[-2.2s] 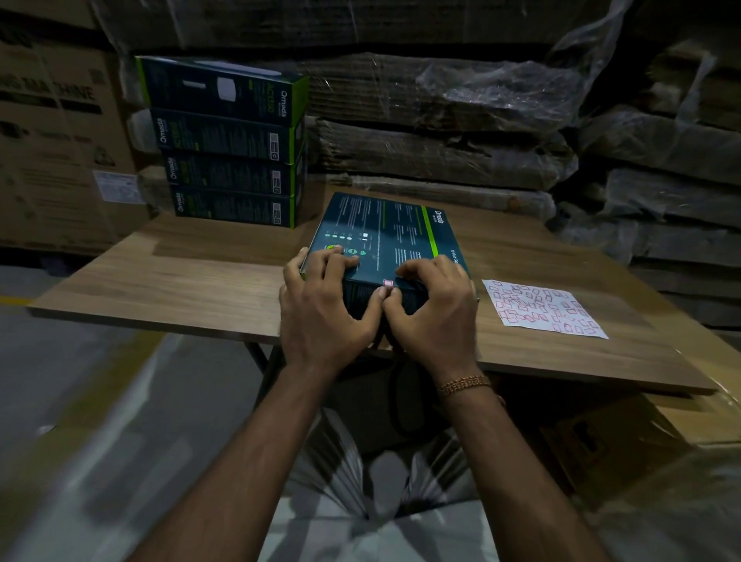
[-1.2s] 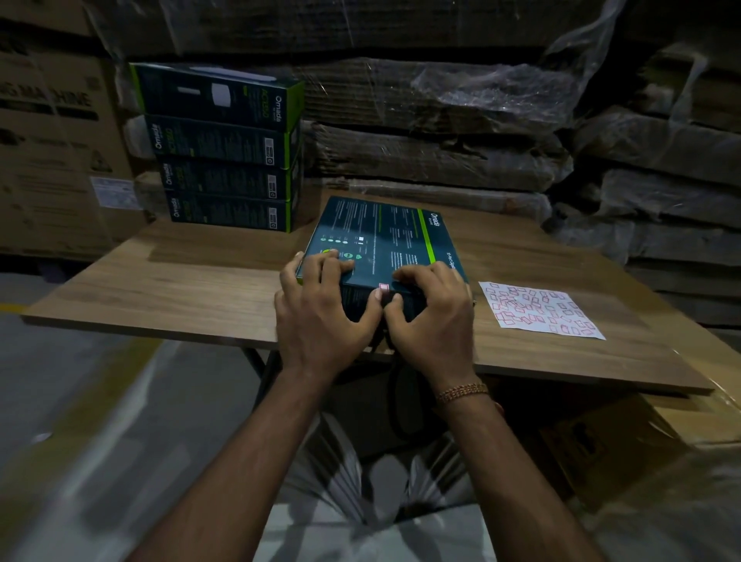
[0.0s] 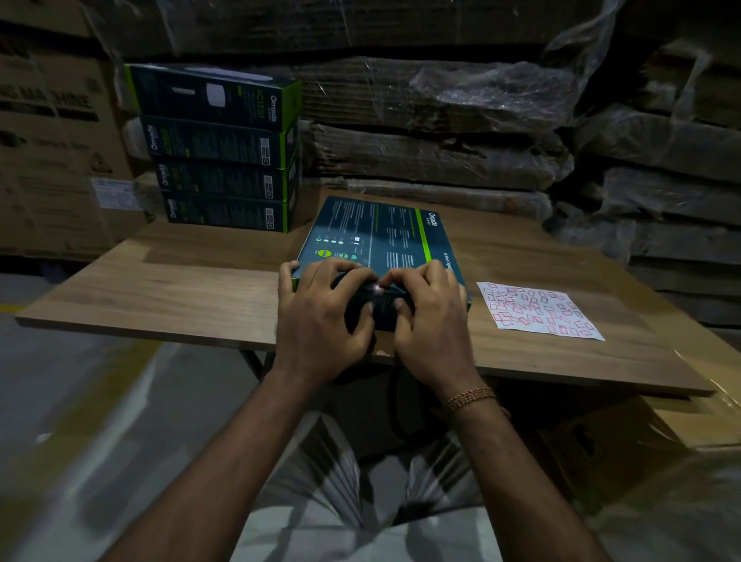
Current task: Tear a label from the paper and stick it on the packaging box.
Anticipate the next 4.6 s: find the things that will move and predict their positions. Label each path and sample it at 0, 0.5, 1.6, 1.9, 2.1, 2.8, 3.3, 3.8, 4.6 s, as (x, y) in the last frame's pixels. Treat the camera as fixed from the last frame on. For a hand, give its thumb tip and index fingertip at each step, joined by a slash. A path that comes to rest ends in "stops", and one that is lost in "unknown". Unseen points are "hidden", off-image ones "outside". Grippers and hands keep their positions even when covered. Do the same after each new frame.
left hand: (367, 308)/(365, 274) (368, 311)/(357, 263) (368, 311)/(356, 261) (368, 309)/(356, 263) (368, 310)/(356, 263) (367, 310)/(353, 258) (365, 315)/(367, 275) (369, 317)/(356, 266) (369, 319)/(359, 274)

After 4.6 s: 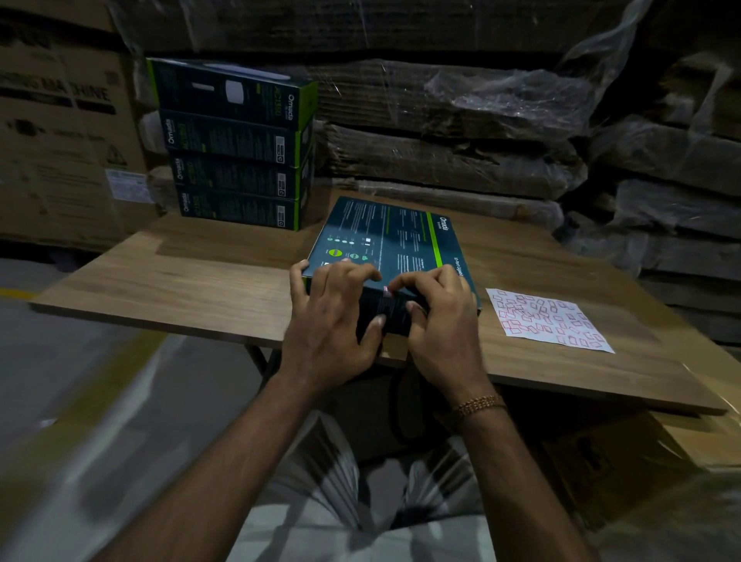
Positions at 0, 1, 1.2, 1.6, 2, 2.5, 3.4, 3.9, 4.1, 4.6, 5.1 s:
dark teal Omada packaging box: (390, 256) (392, 257) (392, 257) (393, 257) (393, 256) (391, 259) (389, 260) (398, 244) (418, 187) (445, 141) (433, 177)
small red and white label: (387, 291) (388, 291) (388, 290) (389, 291) (389, 292) (388, 292) (387, 291) (390, 291) (401, 279) hidden hidden
left hand: (378, 321)/(369, 275) (376, 298)/(366, 258) (385, 296)/(365, 249) (386, 298)/(363, 249) (381, 291)/(363, 246) (385, 276)/(371, 234) (346, 251)/(318, 221) (364, 258)/(345, 242) (377, 236)/(319, 178) (416, 172)/(344, 127) (405, 178)/(333, 132)
right hand: (413, 307)/(394, 286) (397, 297)/(401, 284) (393, 297)/(401, 283) (393, 297)/(396, 281) (397, 295)/(395, 280) (393, 275)/(399, 277) (436, 267)/(465, 258) (430, 262)/(455, 267) (446, 243)/(505, 210) (475, 185)/(532, 162) (524, 152)/(520, 177)

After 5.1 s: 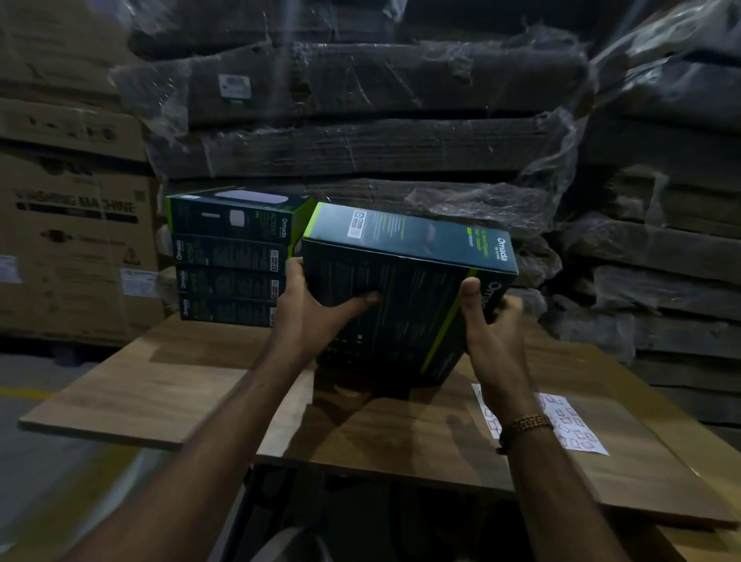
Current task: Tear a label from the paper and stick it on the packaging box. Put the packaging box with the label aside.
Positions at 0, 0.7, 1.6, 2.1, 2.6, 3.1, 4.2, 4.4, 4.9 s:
dark teal Omada packaging box: (402, 292) (409, 304) (361, 328) (368, 344) (372, 355) (376, 359) stops
left hand: (376, 296)/(315, 256) (341, 283)/(329, 273) (382, 339)/(376, 340) (287, 353)/(304, 356) (324, 366)/(283, 343) (504, 442)/(509, 370) (492, 431)/(493, 360) (493, 431)/(491, 358) (489, 430)/(494, 364)
right hand: (468, 281)/(479, 290) (470, 319)/(474, 296) (382, 320)/(379, 285) (398, 404)/(404, 353) (403, 412)/(426, 360) (580, 426)/(555, 399) (538, 434)/(509, 420) (541, 436)/(507, 423) (533, 432)/(512, 429)

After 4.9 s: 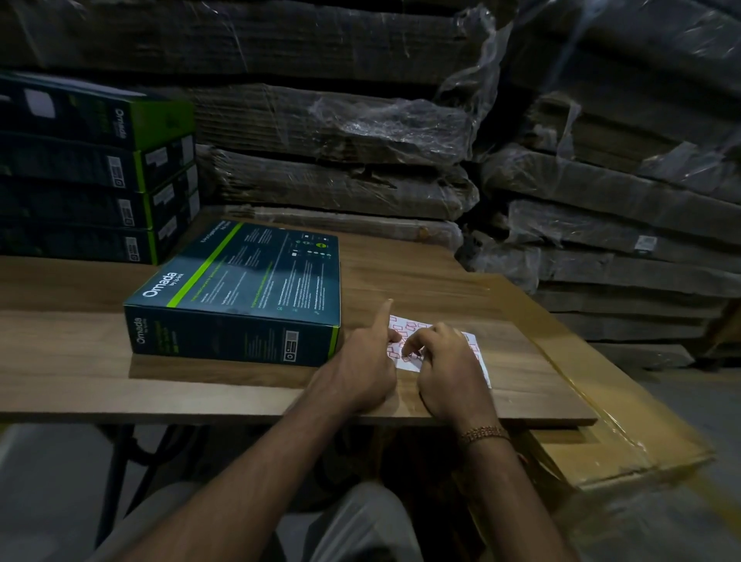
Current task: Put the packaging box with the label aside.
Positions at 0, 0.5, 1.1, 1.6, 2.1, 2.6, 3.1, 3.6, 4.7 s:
dark teal Omada packaging box: (245, 287) (245, 287) (245, 287) (245, 287) (245, 287) (245, 287) (245, 287) (255, 289) (231, 274)
small red and white label: hidden hidden hidden hidden hidden hidden (420, 345) (405, 343) (226, 317)
left hand: (381, 358)/(389, 290) (385, 358)/(390, 291) (385, 358)/(391, 294) (386, 360)/(391, 292) (385, 358)/(389, 292) (382, 358)/(387, 294) (377, 360)/(414, 312) (223, 301)/(218, 274) (201, 311)/(226, 292)
right hand: (425, 356)/(406, 356) (408, 353)/(403, 354) (411, 355)/(410, 356) (409, 348)/(408, 349) (416, 347)/(413, 347) (426, 345)/(423, 348) (424, 347)/(424, 348) (408, 345)/(411, 341) (228, 307)/(233, 309)

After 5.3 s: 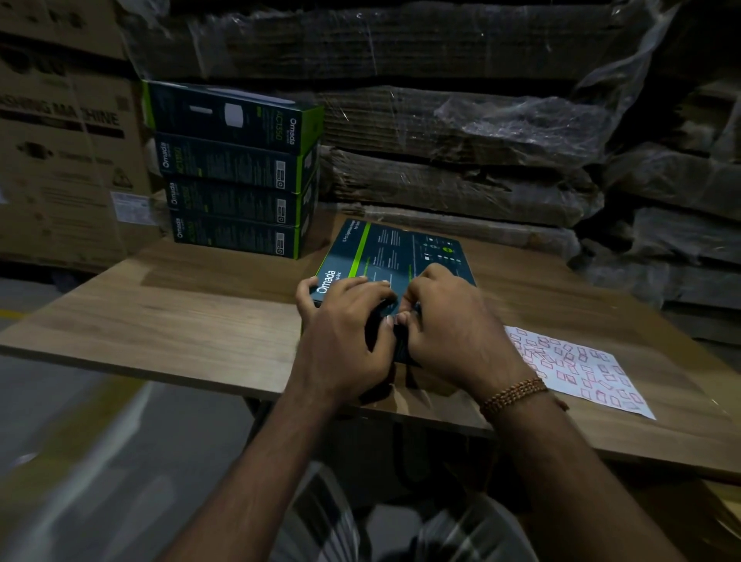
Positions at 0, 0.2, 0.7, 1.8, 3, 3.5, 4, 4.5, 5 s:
left hand: (388, 322)/(391, 297) (389, 323)/(391, 296) (392, 323)/(392, 298) (391, 324)/(386, 284) (389, 318)/(387, 281) (395, 321)/(387, 280) (394, 320)/(387, 279) (394, 323)/(388, 278) (389, 326)/(387, 273)
right hand: (396, 310)/(403, 311) (396, 307)/(403, 307) (395, 310)/(402, 304) (396, 308)/(398, 297) (395, 317)/(408, 294) (401, 320)/(410, 298) stops

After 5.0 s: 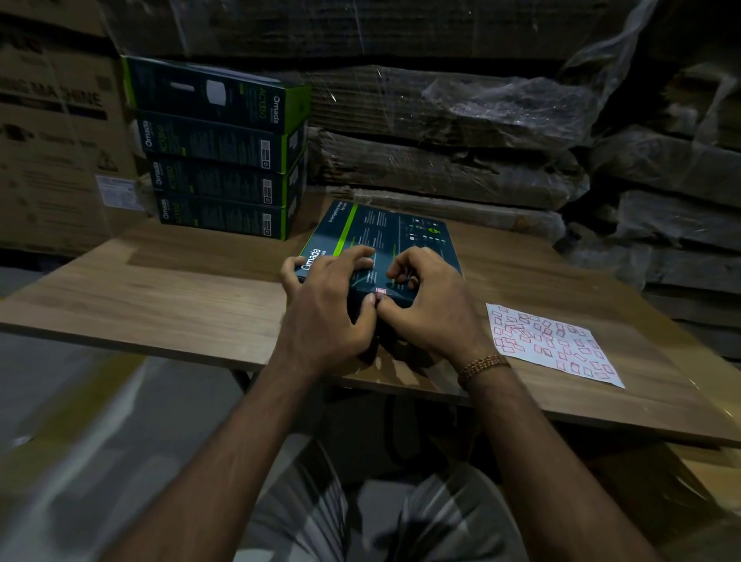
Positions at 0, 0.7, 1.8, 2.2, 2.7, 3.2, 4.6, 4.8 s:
left hand: (371, 301)/(369, 249) (374, 300)/(369, 248) (358, 301)/(373, 283) (356, 306)/(372, 293) (353, 303)/(371, 287) (349, 298)/(365, 273) (353, 302)/(366, 273) (354, 303)/(366, 271)

